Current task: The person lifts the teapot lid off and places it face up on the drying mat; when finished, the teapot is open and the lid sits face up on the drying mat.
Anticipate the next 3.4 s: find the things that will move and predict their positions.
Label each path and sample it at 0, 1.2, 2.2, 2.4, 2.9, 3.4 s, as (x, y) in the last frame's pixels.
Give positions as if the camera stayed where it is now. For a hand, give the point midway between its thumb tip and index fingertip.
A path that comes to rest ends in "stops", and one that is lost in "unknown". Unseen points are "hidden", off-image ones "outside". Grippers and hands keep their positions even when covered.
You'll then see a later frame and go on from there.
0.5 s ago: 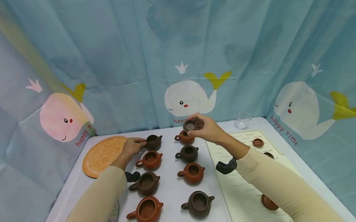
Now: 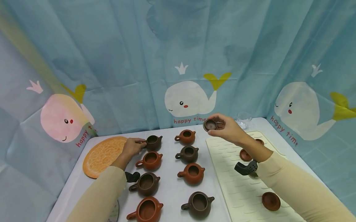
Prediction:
dark brown teapot lid: (210, 125) (229, 132) (231, 143) stops
right hand: (205, 127) (224, 134) (227, 145) (227, 147) (227, 145) (228, 142)

